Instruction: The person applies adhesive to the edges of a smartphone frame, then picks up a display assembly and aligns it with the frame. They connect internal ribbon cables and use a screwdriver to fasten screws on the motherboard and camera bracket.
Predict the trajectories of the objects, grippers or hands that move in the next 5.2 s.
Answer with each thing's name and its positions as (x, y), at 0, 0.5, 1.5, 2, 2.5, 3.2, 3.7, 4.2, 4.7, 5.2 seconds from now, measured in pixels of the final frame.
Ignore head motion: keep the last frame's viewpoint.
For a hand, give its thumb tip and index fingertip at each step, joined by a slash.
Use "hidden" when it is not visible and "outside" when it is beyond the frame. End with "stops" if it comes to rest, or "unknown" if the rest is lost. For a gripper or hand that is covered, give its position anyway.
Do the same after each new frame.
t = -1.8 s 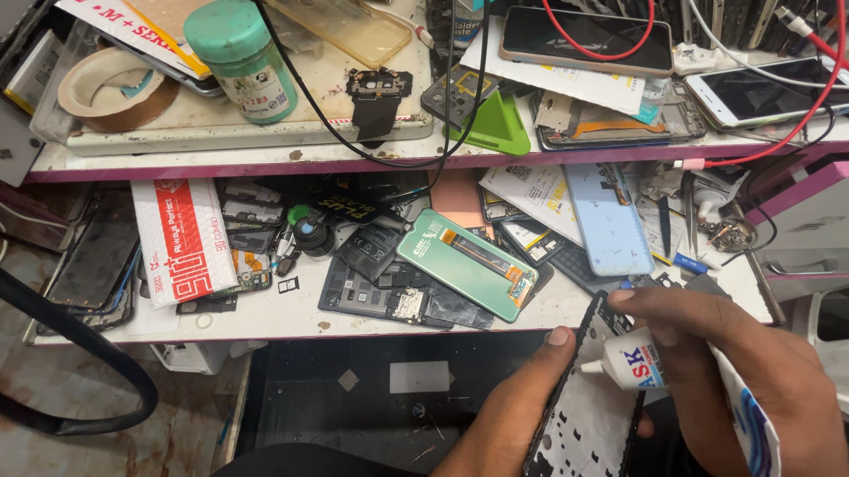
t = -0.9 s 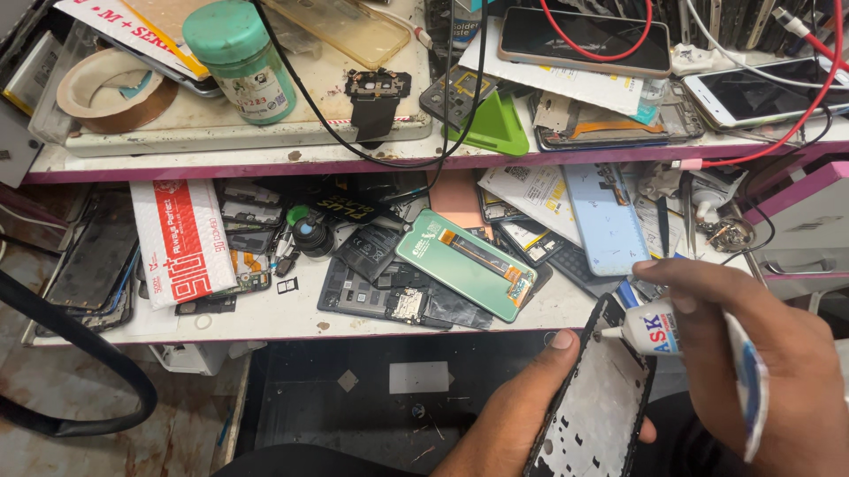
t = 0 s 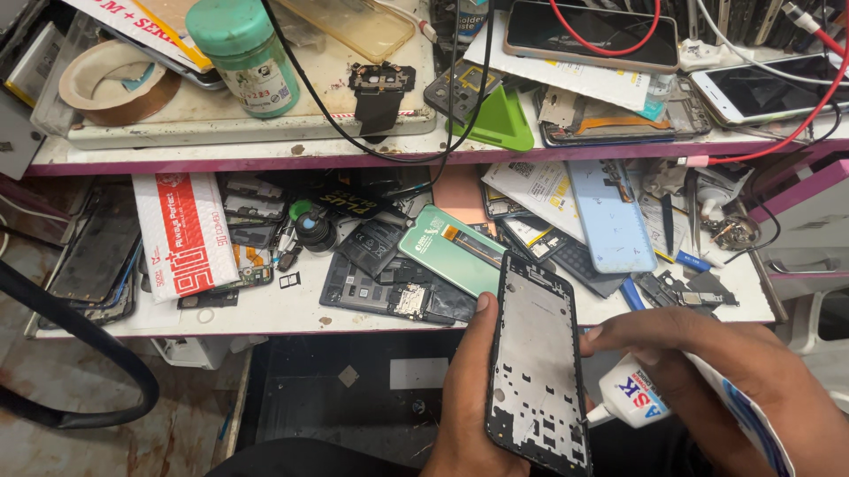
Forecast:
white T-7000 glue tube: (696, 391) (692, 360) (655, 339) (812, 266) (674, 220) (660, 228) stops
black smartphone frame with metal plate and circuit boards: (537, 364) (547, 360) (548, 364) (526, 344) (516, 335) (573, 366) (592, 331) (450, 284) (412, 279) (424, 289)
left hand: (563, 391)/(483, 295) (484, 305)/(573, 323) (507, 309)/(572, 325) (483, 300)/(533, 306) (472, 296)/(526, 302) (542, 322)/(553, 313) (567, 361)/(539, 277) (473, 315)/(427, 239) (392, 293)/(395, 251) (384, 288)/(416, 263)
right hand: (635, 355)/(604, 338) (649, 329)/(621, 308) (628, 312)/(609, 292) (783, 248)/(794, 238) (693, 249)/(677, 250) (600, 339)/(565, 280) (624, 294)/(602, 260) (565, 294)/(578, 248) (503, 322)/(531, 238) (514, 321)/(530, 230)

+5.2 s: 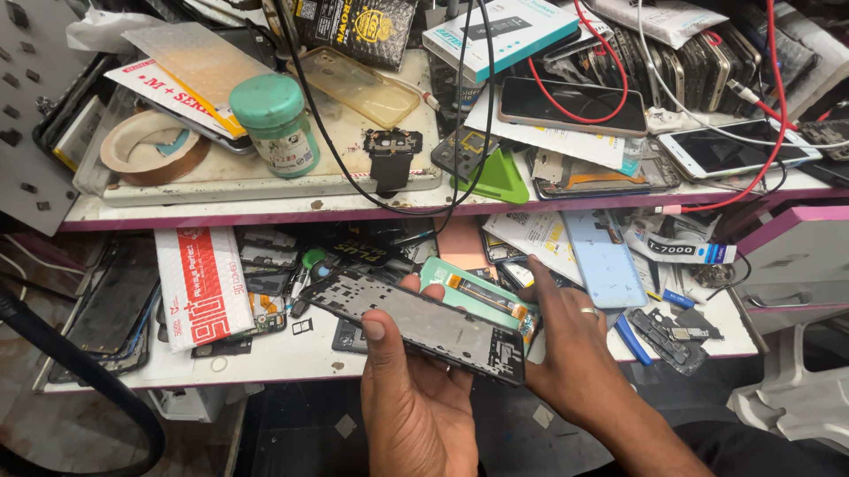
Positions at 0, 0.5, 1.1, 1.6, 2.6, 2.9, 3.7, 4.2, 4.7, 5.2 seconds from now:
black smartphone frame with metal plate and circuit boards: (419, 325) (444, 336) (470, 347) (423, 325) (418, 318) (424, 319) (426, 314) (442, 311) (494, 317) (491, 313)
green-backed display assembly with ribbon cable: (479, 297) (492, 300) (532, 319) (601, 256) (575, 294) (558, 301) (553, 314) (523, 320) (540, 312) (522, 307)
left hand: (371, 324)/(409, 296) (393, 306)/(437, 298) (424, 321)/(475, 289) (395, 322)/(413, 274) (420, 346)/(403, 271) (431, 347)/(410, 270) (457, 351)/(417, 263) (501, 347)/(461, 272) (561, 362)/(496, 280) (567, 360)/(502, 280)
right hand: (521, 362)/(533, 257) (524, 348)/(580, 236) (606, 305)/(531, 332) (679, 306)/(598, 277) (649, 360)/(625, 268) (630, 365)/(613, 269) (617, 369)/(625, 257) (601, 379)/(602, 261) (609, 369)/(597, 256) (595, 372)/(593, 258)

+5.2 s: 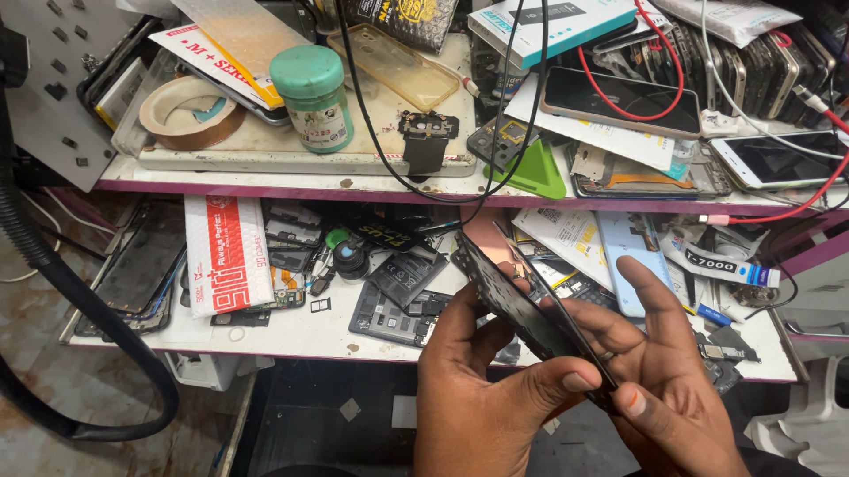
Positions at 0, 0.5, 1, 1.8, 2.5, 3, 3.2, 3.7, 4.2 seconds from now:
black smartphone frame with metal plate and circuit boards: (517, 311) (516, 315) (511, 336) (490, 330) (467, 338) (489, 347) (493, 349) (563, 397) (578, 412)
green-backed display assembly with ribbon cable: (554, 307) (532, 310) (514, 320) (493, 311) (467, 335) (489, 343) (494, 346) (563, 394) (578, 408)
left hand: (599, 369)/(530, 279) (595, 367)/(527, 274) (525, 328)/(490, 274) (467, 307)/(477, 273) (501, 330)/(467, 277) (528, 341)/(496, 282) (497, 313)/(491, 288) (579, 365)/(573, 336) (595, 389)/(591, 357)
right hand: (624, 384)/(627, 264) (602, 398)/(588, 294) (573, 422)/(575, 330) (580, 382)/(589, 363) (574, 368)/(567, 349) (588, 364)/(570, 351) (583, 362)/(571, 365) (628, 346)/(601, 318) (621, 342)/(611, 338)

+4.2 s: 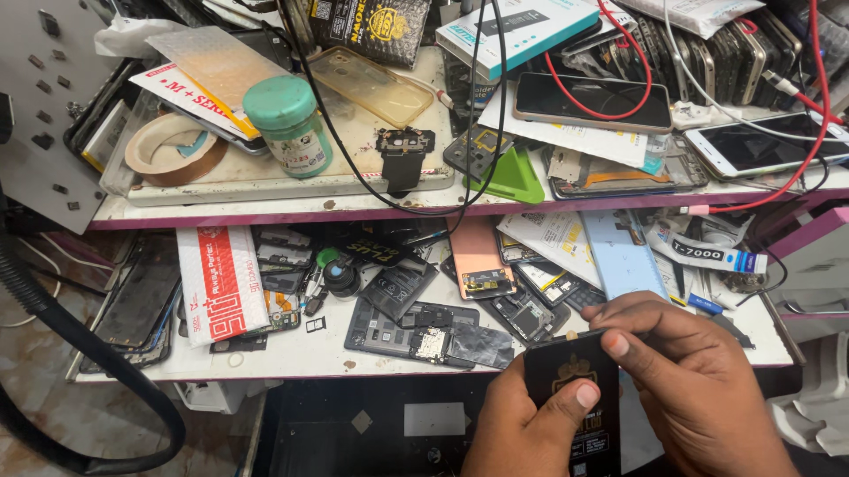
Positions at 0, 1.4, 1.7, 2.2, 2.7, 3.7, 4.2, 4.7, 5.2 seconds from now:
black smartphone frame with metal plate and circuit boards: (576, 411) (463, 349) (467, 352) (432, 382) (444, 386) stops
green-backed display assembly with ribbon cable: (576, 407) (463, 345) (467, 348) hidden hidden hidden hidden hidden hidden
left hand: (590, 387)/(586, 355) (467, 322)/(440, 285) (460, 323)/(410, 286) (328, 348)/(406, 284) (357, 341)/(428, 304) (370, 339)/(433, 322) (374, 339)/(426, 321) (378, 341)/(420, 319) (369, 340)/(404, 304)
right hand: (614, 337)/(604, 334) (567, 378)/(569, 402) (566, 393)/(564, 392) (525, 447)/(547, 393) (535, 453)/(532, 402) (543, 433)/(534, 396) (547, 435)/(537, 404) (553, 455)/(537, 417) (549, 452)/(542, 414)

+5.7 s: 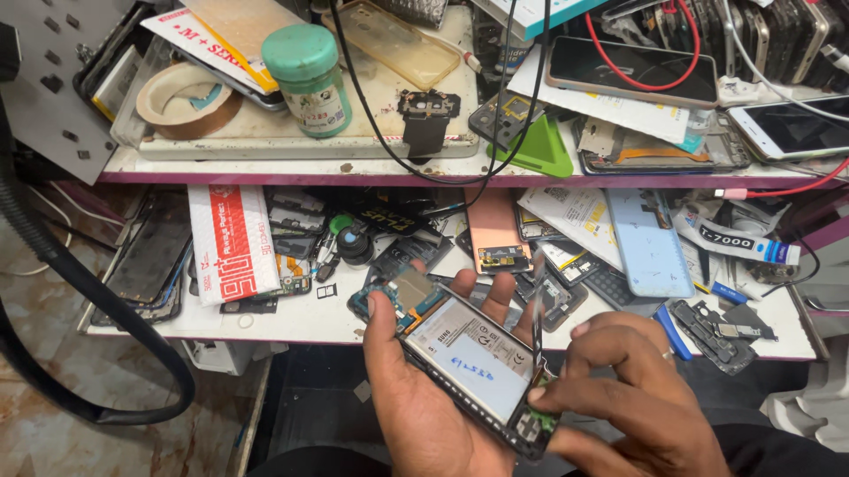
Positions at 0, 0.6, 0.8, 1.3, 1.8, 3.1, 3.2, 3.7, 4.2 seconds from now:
black smartphone frame with metal plate and circuit boards: (458, 355) (512, 348) (563, 346) (603, 357) (621, 366) (648, 393) (652, 394) (641, 386) (639, 385)
left hand: (368, 306)/(430, 271) (552, 341)/(525, 276) (591, 380)/(564, 271) (601, 406)/(604, 271) (602, 414)/(654, 306) (627, 431)/(699, 333) (624, 434)/(701, 334) (618, 426)/(696, 326) (618, 422)/(688, 331)
right hand: (538, 450)/(543, 390) (614, 416)/(583, 367) (643, 351)/(634, 288) (639, 363)/(629, 309) (649, 370)/(644, 303) (656, 406)/(645, 340) (655, 409)/(642, 346) (653, 395)/(642, 324) (665, 387)/(650, 325)

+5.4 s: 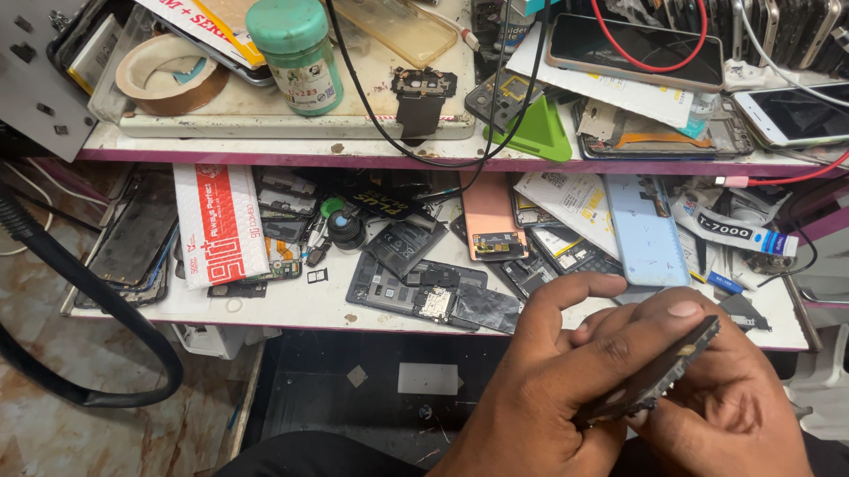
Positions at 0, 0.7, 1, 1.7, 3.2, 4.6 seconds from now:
black smartphone frame with metal plate and circuit boards: (647, 376) (638, 373) (639, 375) (529, 364) (524, 362) (519, 301)
small black phone speaker bracket: hidden hidden hidden (732, 322) (790, 310) (688, 293)
left hand: (627, 401)/(699, 308) (618, 406)/(683, 318) (611, 409)/(686, 321) (562, 340)/(540, 294) (545, 334)/(527, 304) (535, 361)/(498, 239)
right hand: (634, 405)/(628, 333) (622, 407)/(615, 324) (625, 408)/(620, 339) (745, 332)/(740, 307) (803, 314)/(799, 313) (701, 324)/(709, 306)

